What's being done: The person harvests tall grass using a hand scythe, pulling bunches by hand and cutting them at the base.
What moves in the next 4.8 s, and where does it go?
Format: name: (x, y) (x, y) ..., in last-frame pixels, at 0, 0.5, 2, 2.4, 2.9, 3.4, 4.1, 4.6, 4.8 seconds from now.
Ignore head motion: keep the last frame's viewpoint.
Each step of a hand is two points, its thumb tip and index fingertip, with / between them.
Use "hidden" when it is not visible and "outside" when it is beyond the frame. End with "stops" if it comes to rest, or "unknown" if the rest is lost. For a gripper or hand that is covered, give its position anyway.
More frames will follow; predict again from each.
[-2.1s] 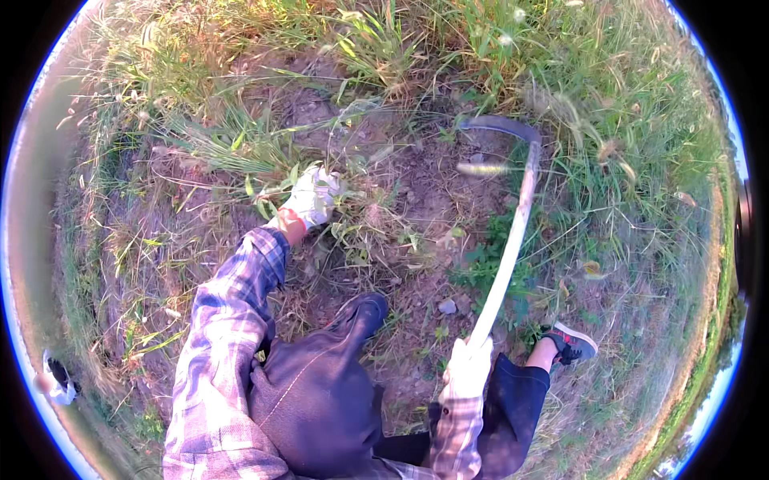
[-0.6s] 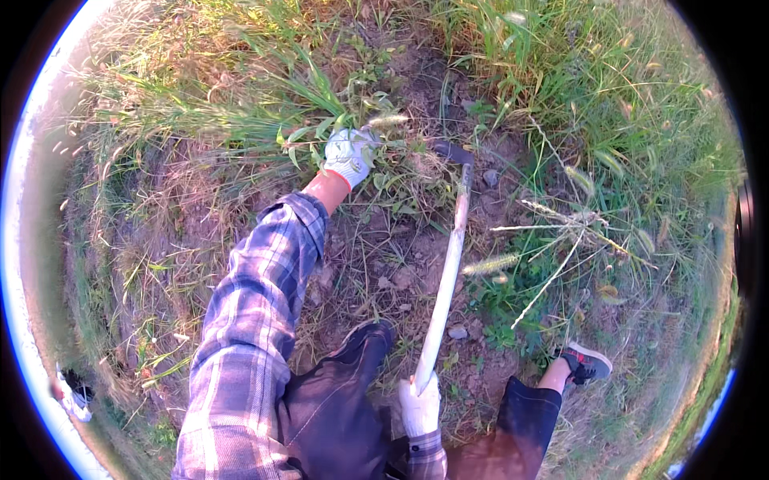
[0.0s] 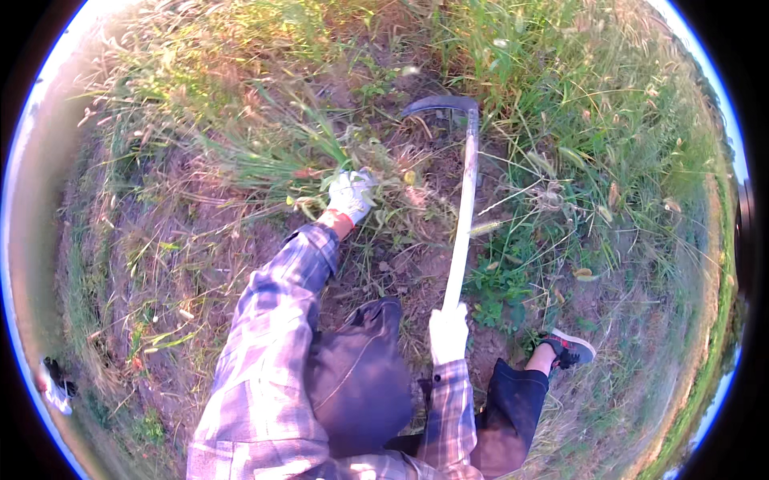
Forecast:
sickle with pale wooden handle: (465, 204) (509, 388) (448, 160) (420, 163) (411, 167) (431, 188) (462, 157) (456, 207) (490, 193)
large bunch of tall grass and weeds: (324, 168) (313, 213) (313, 161) (335, 94) (329, 106) (325, 112) (326, 119) (300, 182) (267, 229)
left hand: (365, 187)/(367, 180) (370, 234)/(369, 224) (356, 179)/(364, 168) (371, 107)/(374, 96) (365, 116)/(363, 112) (362, 118)/(360, 118) (360, 118)/(359, 119) (325, 197)/(323, 191) (287, 260)/(282, 250)
right hand: (436, 311)/(449, 308) outside/(468, 479) (419, 209)/(425, 212) (401, 232)/(414, 237) (390, 243)/(403, 247) (396, 265)/(405, 265) (412, 218)/(419, 222) (404, 289)/(415, 290) (431, 276)/(442, 278)

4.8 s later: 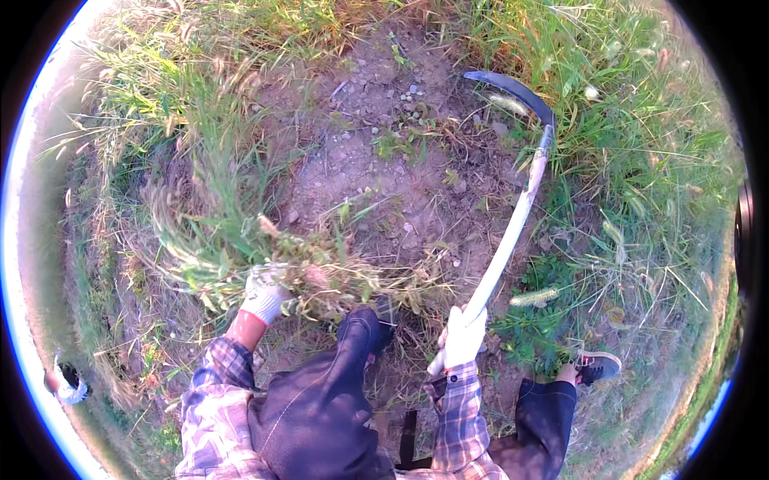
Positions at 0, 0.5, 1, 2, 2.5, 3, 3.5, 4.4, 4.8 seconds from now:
sickle with pale wooden handle: (520, 214) (510, 232) (398, 207) (437, 258) (305, 203) (325, 201) (318, 219) (351, 233) (343, 195)
large bunch of tall grass and weeds: (267, 258) (238, 303) (244, 226) (215, 255) (213, 160) (206, 162) (193, 184) (205, 190) (211, 238)
left hand: (292, 292)/(286, 279) (261, 331)/(254, 330) (276, 241)/(266, 221) (229, 272)/(224, 256) (235, 170)/(236, 153) (231, 147)/(223, 157) (225, 187)/(221, 163) (229, 188)/(230, 174) (250, 237)/(242, 221)
right hand: (454, 310)/(465, 309) (454, 335)/(461, 334) (389, 301)/(403, 300) (446, 393)/(465, 385) (330, 261)/(345, 249) (350, 272)/(363, 262) (361, 334)/(361, 336) (361, 319)/(372, 316) (370, 286)/(385, 282)

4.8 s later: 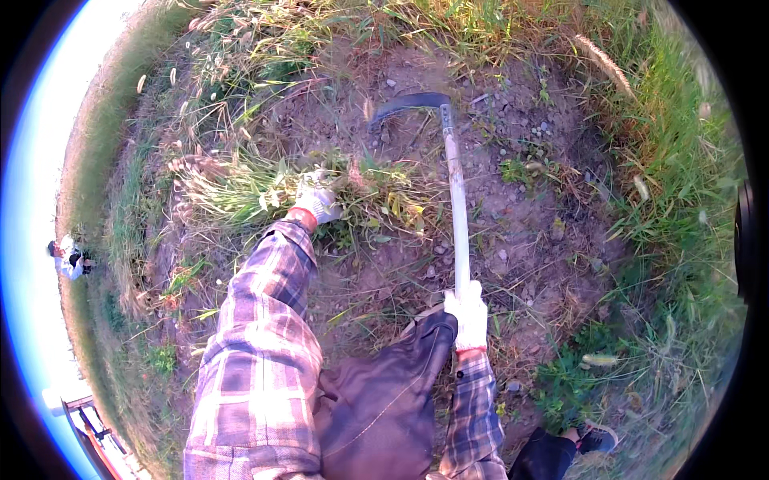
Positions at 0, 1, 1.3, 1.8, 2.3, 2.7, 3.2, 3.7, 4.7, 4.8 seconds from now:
sickle with pale wooden handle: (458, 202) (580, 475) outside hidden hidden hidden outside outside (566, 464) (570, 457)
large bunch of tall grass and weeds: (294, 190) (349, 82) (695, 156) outside outside stops
left hand: (344, 205)/(340, 186) (342, 178)/(332, 151) unknown
right hand: (452, 296)/(465, 297) outside outside outside outside outside outside outside (531, 468)/(527, 471) (538, 461)/(534, 464)

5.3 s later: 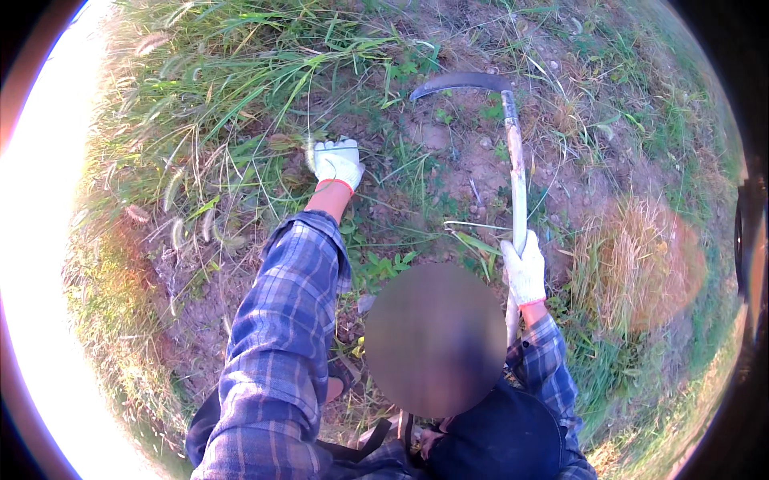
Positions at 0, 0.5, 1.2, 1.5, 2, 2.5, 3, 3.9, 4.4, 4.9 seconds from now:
sickle with pale wooden handle: (518, 178) (459, 203) (465, 214) (444, 220) (447, 223) (552, 259) (531, 150) (527, 143) (447, 122) (490, 177)
small handful of leafy weeds: (306, 144) (314, 176) (353, 185) (356, 170) (359, 194) (321, 150) (382, 164) (388, 163) (275, 149) (175, 224)
left hand: (357, 162)/(343, 145) (364, 182)/(356, 180) (356, 172)/(350, 171) (357, 163)/(353, 164) (367, 180)/(361, 179) (337, 142)/(333, 137) (407, 145)/(372, 127) (409, 142)/(395, 142) (309, 143)/(316, 154) (200, 179)/(211, 178)
right hand: (504, 241)/(515, 241) (469, 271)/(483, 266) (477, 295)/(490, 287) (469, 296)/(482, 288) (476, 324)/(494, 315) (538, 357)/(550, 353) (511, 281)/(520, 275) (514, 269)/(522, 264) (479, 222)/(493, 213) (511, 269)/(523, 263)

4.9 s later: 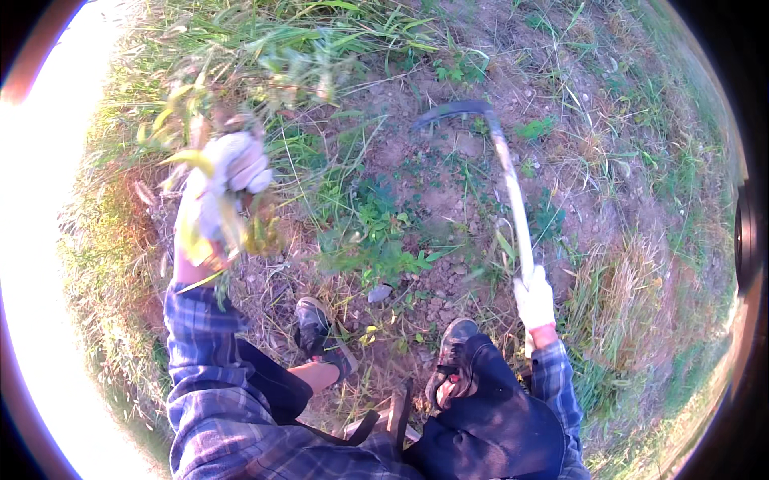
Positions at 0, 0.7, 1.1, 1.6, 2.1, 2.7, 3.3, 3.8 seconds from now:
sickle with pale wooden handle: (513, 190) (524, 151) (444, 124) (418, 137) (418, 145) (410, 148) (463, 153) (460, 158)
small handful of leafy weeds: (216, 174) (341, 158) (323, 144) (304, 122) (298, 122) (344, 139) (366, 168) (320, 147)
left hand: (247, 135)/(257, 136) (377, 143)/(365, 135) (346, 138)/(334, 128) (309, 130)/(304, 128) (302, 130)/(299, 130) (346, 152)/(341, 148) (381, 159)/(342, 144) (325, 141)/(321, 141)
right hand: (520, 279)/(532, 275) (510, 272)/(526, 264) (470, 217)/(484, 208) (459, 212)/(466, 205) (457, 244)/(467, 235) (428, 228)/(441, 227) (464, 254)/(475, 258) (464, 260)/(480, 260)

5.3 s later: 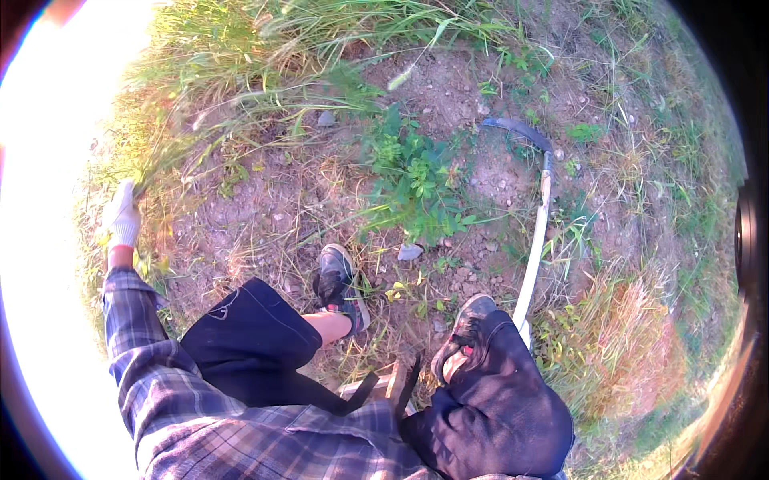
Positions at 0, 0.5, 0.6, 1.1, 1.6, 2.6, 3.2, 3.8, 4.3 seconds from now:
sickle with pale wooden handle: (540, 228) (561, 193) (570, 192) (668, 213) hidden (109, 261) (246, 270) (242, 269) (225, 341)
small handful of leafy weeds: (138, 198) (208, 347) (223, 366) (291, 382) (305, 359) (310, 371) (318, 365) (322, 368) (234, 368)
left hand: (133, 203)/(135, 183) (245, 330)/(238, 323) (246, 339)/(241, 335) (302, 382)/(310, 383) (326, 376)/(325, 375) (320, 374)/(318, 372) (327, 367)/(321, 367) (326, 382)/(319, 379) (230, 355)/(247, 359)
right hand: (510, 326)/(516, 321) (528, 276)/(535, 275) (538, 276)/(545, 274) (578, 306)/(590, 293) (511, 443)/(529, 430) (162, 332)/(154, 321) (251, 292)/(243, 271) (251, 275)/(253, 254) (242, 357)/(248, 341)

